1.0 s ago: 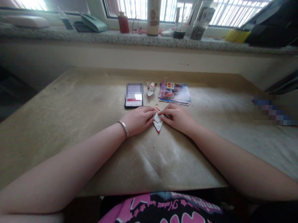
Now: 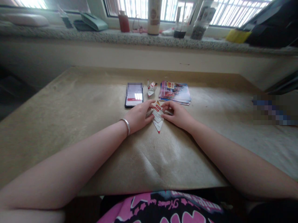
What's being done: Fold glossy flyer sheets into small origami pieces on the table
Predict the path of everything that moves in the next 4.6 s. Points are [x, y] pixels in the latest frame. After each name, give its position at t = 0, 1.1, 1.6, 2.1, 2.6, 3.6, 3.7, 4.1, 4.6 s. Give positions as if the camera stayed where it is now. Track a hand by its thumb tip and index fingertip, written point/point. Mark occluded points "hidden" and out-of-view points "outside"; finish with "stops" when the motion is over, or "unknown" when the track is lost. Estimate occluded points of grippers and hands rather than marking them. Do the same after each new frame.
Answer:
left hand: [153, 116]/[155, 102] [153, 116]/[155, 115] [155, 115]/[153, 116] [155, 114]/[152, 114] [153, 114]/[151, 115] [153, 116]/[155, 118] [153, 116]/[155, 118] [151, 117]/[153, 118] [149, 118]/[152, 119]
right hand: [162, 115]/[161, 108] [164, 116]/[160, 116] [163, 117]/[162, 117] [160, 115]/[165, 118] [160, 114]/[164, 116] [164, 116]/[159, 118] [164, 116]/[159, 118] [164, 117]/[160, 119] [169, 117]/[163, 118]

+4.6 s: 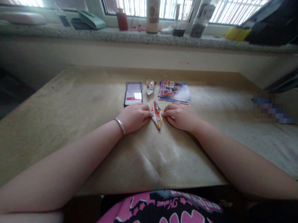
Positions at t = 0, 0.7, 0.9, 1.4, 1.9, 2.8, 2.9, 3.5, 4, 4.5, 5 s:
left hand: [148, 117]/[151, 118] [153, 120]/[158, 118] [153, 122]/[160, 118] [152, 121]/[161, 118] [152, 120]/[158, 118] [151, 118]/[149, 119] [151, 118]/[150, 117] [154, 117]/[148, 117] [156, 118]/[152, 118] [155, 117]/[151, 117] [154, 118]/[153, 118]
right hand: [168, 116]/[162, 117] [162, 121]/[159, 116] [166, 116]/[159, 114] [167, 118]/[163, 120] [172, 115]/[170, 118] [164, 118]/[163, 119] [163, 118]/[163, 119] [159, 120]/[162, 121] [160, 118]/[159, 119] [160, 117]/[160, 119] [161, 118]/[162, 121]

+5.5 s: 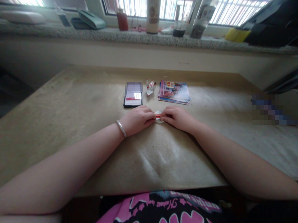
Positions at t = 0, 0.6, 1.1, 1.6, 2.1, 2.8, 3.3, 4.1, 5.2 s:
left hand: [155, 120]/[155, 120] [153, 121]/[158, 120] [155, 122]/[159, 120] [155, 124]/[159, 124] [155, 123]/[159, 123] [156, 122]/[157, 121] [156, 122]/[158, 122] [156, 123]/[160, 122] [148, 120]/[151, 123]
right hand: [161, 119]/[161, 120] [162, 118]/[162, 118] [161, 117]/[161, 119] [162, 121]/[162, 122] [162, 120]/[165, 122] [162, 119]/[161, 120] [162, 119]/[161, 120] [166, 121]/[162, 122] [173, 122]/[168, 123]

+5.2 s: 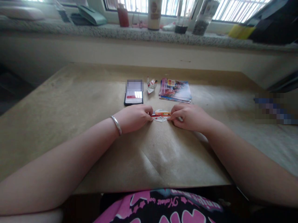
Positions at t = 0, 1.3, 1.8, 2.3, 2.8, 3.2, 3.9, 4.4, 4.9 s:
left hand: [149, 118]/[152, 122] [155, 120]/[163, 118] [158, 125]/[162, 116] [157, 121]/[159, 118] [157, 118]/[154, 117] [155, 116]/[152, 117] [154, 119]/[152, 119] [154, 120]/[159, 118] [154, 120]/[160, 117]
right hand: [174, 120]/[169, 122] [171, 115]/[165, 115] [164, 122]/[161, 121] [165, 121]/[161, 119] [163, 119]/[161, 117] [160, 120]/[160, 117] [161, 118]/[161, 119] [162, 116]/[161, 117] [165, 117]/[163, 118]

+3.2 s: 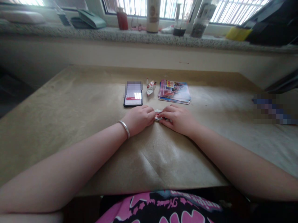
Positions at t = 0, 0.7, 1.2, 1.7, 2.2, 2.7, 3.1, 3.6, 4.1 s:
left hand: [155, 118]/[152, 118] [154, 120]/[152, 121] [154, 122]/[159, 119] [154, 122]/[160, 119] [154, 121]/[158, 119] [155, 121]/[157, 120] [155, 120]/[157, 119] [155, 122]/[158, 119] [152, 122]/[155, 121]
right hand: [160, 121]/[159, 118] [161, 119]/[161, 120] [162, 117]/[161, 118] [165, 118]/[162, 119] [164, 118]/[162, 119] [164, 118]/[162, 119] [163, 119]/[161, 119] [165, 119]/[161, 120] [168, 120]/[164, 121]

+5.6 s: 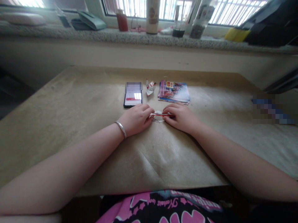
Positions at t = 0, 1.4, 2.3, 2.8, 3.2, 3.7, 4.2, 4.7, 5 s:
left hand: [152, 117]/[152, 115] [156, 122]/[158, 111] [153, 118]/[156, 118] [153, 118]/[156, 120] stops
right hand: [165, 118]/[163, 116] [164, 121]/[164, 116] [163, 122]/[162, 118] [162, 119]/[161, 119] [164, 122]/[162, 123] [168, 119]/[168, 121] [163, 122]/[162, 120] stops

